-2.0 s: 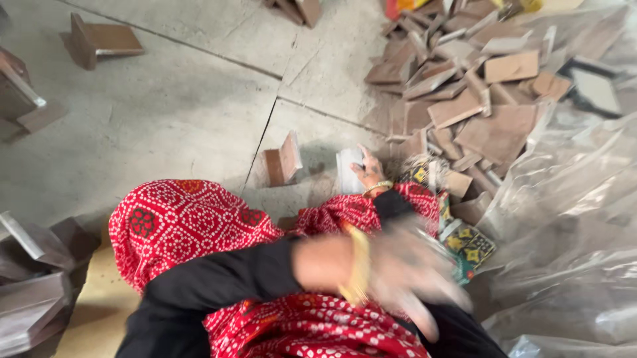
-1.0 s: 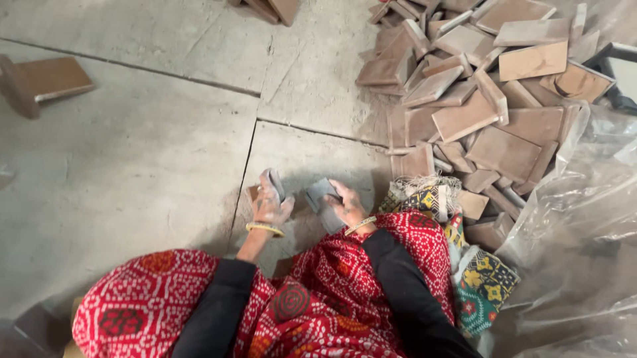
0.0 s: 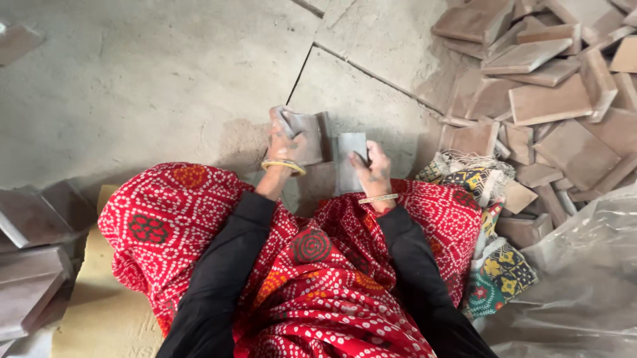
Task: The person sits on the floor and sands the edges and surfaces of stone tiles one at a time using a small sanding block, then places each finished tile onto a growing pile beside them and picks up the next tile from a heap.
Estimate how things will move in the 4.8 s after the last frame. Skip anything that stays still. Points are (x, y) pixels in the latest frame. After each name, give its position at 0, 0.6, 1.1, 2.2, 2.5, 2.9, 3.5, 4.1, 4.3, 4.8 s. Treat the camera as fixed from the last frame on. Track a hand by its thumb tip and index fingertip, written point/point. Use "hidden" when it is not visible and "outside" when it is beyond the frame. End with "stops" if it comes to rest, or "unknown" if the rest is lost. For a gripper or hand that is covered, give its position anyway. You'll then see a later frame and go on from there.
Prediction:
brown T-shaped stone tile: (307, 135) (303, 131) (306, 131) (292, 134) (292, 131) (281, 134) (280, 135) (278, 130) stops
grey-blue sanding block: (350, 161) (334, 127) (328, 116) (317, 146) (318, 148) (316, 156) (308, 141) (311, 159) (311, 141) (304, 133)
left hand: (301, 129)/(289, 108) (309, 134)/(301, 115) (308, 135)/(301, 114) (297, 122)/(280, 126) (300, 122)/(275, 118) (296, 129)/(276, 130) (290, 122)/(273, 122) (248, 110)/(254, 107) (280, 115)/(251, 108) (288, 118)/(255, 112)
right hand: (350, 153)/(358, 144) (333, 137)/(343, 114) (328, 126)/(337, 104) (317, 126)/(321, 127) (320, 123)/(326, 122) (319, 133)/(330, 131) (317, 131)/(315, 116) (320, 139)/(321, 142) (314, 124)/(318, 129) (314, 118)/(312, 116)

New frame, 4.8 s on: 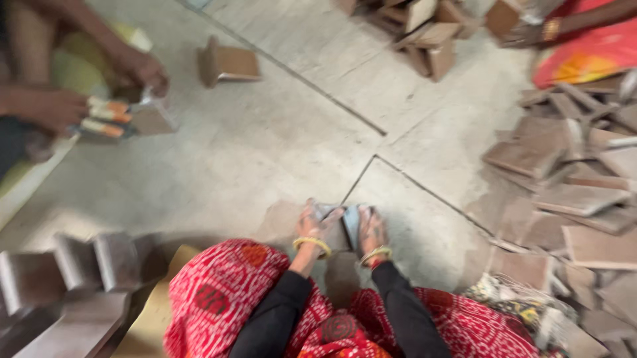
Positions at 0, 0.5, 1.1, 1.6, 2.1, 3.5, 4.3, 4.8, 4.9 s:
brown T-shaped stone tile: (331, 221) (322, 217) (351, 218) (354, 205) (355, 214) (358, 231) (337, 223) stops
grey-blue sanding block: (352, 227) (347, 216) (539, 137) (378, 247) (391, 193) (348, 148) (358, 257) stops
left hand: (341, 212)/(313, 201) (336, 207)/(309, 196) (350, 199)/(331, 192) (353, 190)/(336, 190) (352, 196)/(336, 194) (356, 213)/(338, 204) (337, 203)/(327, 199) (335, 211)/(324, 205) (335, 211)/(324, 206)
right hand: (365, 215)/(363, 212) (355, 205)/(357, 204) (509, 149)/(522, 140) (382, 226)/(381, 230) (393, 183)/(405, 181) (345, 149)/(348, 137) (364, 243)/(363, 243) (361, 241)/(360, 248) (361, 241)/(359, 248)

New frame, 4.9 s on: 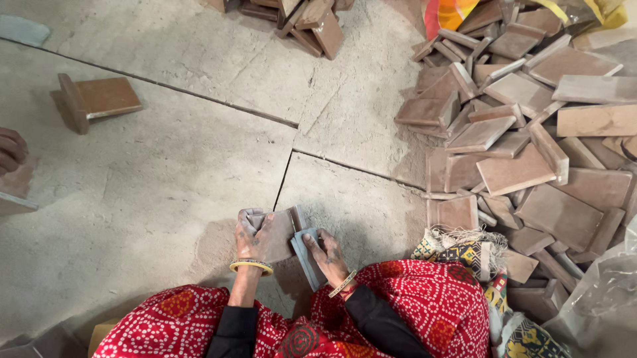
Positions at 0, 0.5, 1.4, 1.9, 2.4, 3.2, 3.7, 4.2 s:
brown T-shaped stone tile: (278, 231) (279, 225) (275, 235) (272, 234) (276, 237) (293, 227) stops
grey-blue sanding block: (309, 257) (310, 251) (309, 255) (306, 247) (305, 232) (334, 258) (310, 196) (308, 211)
left hand: (271, 216)/(260, 214) (267, 208)/(262, 205) (247, 222)/(255, 222) (272, 222)/(257, 225) (273, 225)/(263, 224) (291, 211)/(281, 207) (299, 216)/(294, 210) (297, 216)/(286, 206)
right hand: (306, 236)/(308, 244) (310, 235)/(316, 224) (308, 240)/(313, 244) (305, 231)/(318, 237) (302, 215)/(317, 223) (329, 249)/(341, 241) (308, 201)/(313, 182) (306, 201)/(305, 190)

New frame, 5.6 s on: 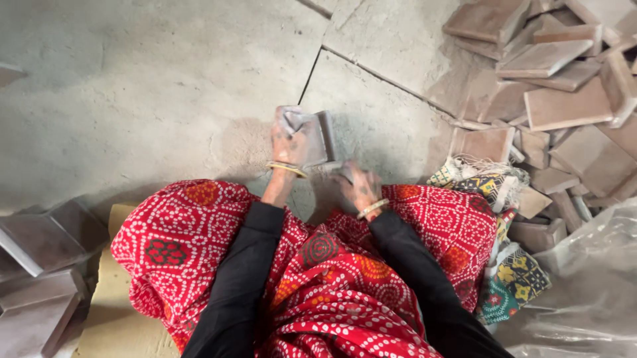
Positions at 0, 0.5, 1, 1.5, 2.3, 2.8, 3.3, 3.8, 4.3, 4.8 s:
brown T-shaped stone tile: (312, 136) (294, 146) (297, 123) (318, 116) (315, 141) (312, 140) (316, 136) (310, 141) (309, 136) (323, 120)
grey-blue sanding block: (331, 177) (316, 140) (320, 160) (344, 159) (332, 129) (326, 124) (342, 174) (329, 123) (325, 121) (346, 158)
left hand: (306, 124)/(296, 113) (300, 131)/(279, 132) (298, 115)/(285, 115) (316, 119)/(302, 112) (317, 149)/(304, 138) (315, 149)/(303, 139) (313, 146)/(301, 135) (313, 149)/(300, 139) (312, 147)/(299, 137) (320, 129)/(310, 111)
right hand: (335, 171)/(347, 160) (305, 117)/(322, 109) (318, 151)/(317, 142) (351, 130)/(351, 143) (337, 111)/(337, 98) (333, 90)/(343, 83) (356, 139)/(362, 130) (335, 97)/(341, 92) (334, 91)/(342, 82) (350, 126)/(355, 120)

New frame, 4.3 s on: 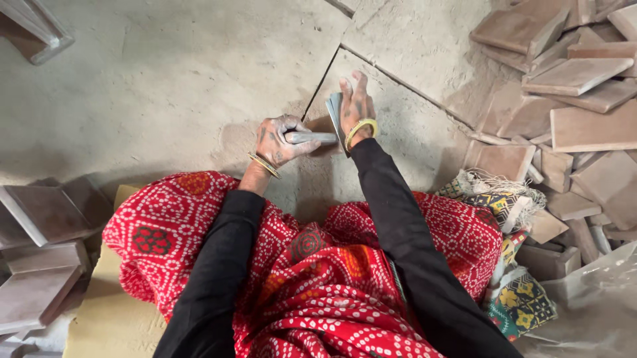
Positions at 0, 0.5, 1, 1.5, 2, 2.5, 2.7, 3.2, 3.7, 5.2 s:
brown T-shaped stone tile: (316, 135) (332, 119) (340, 116) (348, 117) (337, 130) (334, 138) (339, 140) (336, 146) (328, 145) (344, 122)
grey-blue sanding block: (335, 120) (354, 160) (347, 157) (367, 150) (382, 150) (367, 161) (373, 145) (368, 137) (351, 133) (375, 143)
left hand: (317, 146)/(306, 135) (328, 129)/(321, 109) (334, 143)/(326, 121) (340, 147)/(331, 130) (316, 153)/(317, 139) (320, 170)/(330, 144) (323, 174)/(330, 151) (325, 179)/(330, 158) (312, 173)/(315, 155) (333, 151)/(325, 137)
right hand: (347, 91)/(357, 82) (361, 128)/(368, 122) (349, 143)/(356, 133) (370, 134)/(376, 131) (382, 147)/(399, 141) (361, 145)/(381, 130) (364, 130)/(378, 114) (357, 126)/(375, 106) (342, 122)/(355, 105) (364, 121)/(386, 106)

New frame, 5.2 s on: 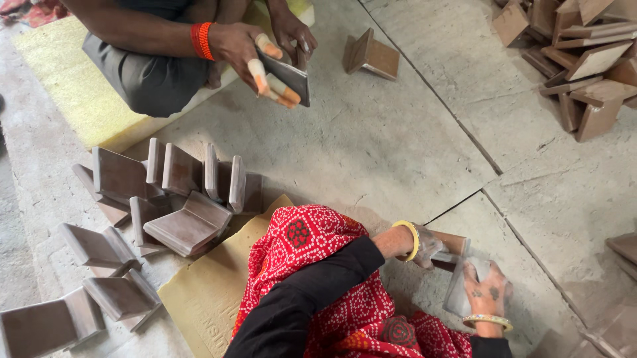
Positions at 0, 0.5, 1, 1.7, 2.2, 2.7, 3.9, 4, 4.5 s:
brown T-shaped stone tile: (449, 251) (450, 251) (434, 256) (414, 254) (419, 255) (424, 257) (423, 246) stops
grey-blue sanding block: (465, 286) (469, 277) (453, 284) (434, 282) (422, 282) (439, 273) outside outside (443, 301)
left hand: (427, 269)/(424, 254) (432, 269)/(429, 254) (408, 271)/(407, 254) (386, 265)/(405, 247) (396, 268)/(421, 255) (406, 273)/(418, 257) (398, 260)/(412, 239) (400, 260)/(412, 239) (401, 266)/(396, 244)
right hand: (464, 261)/(490, 259) (471, 254)/(491, 249) (460, 268)/(465, 263) (446, 253)/(456, 255) (434, 268)/(441, 265) (455, 243)/(454, 236) outside outside (460, 297)/(464, 297)

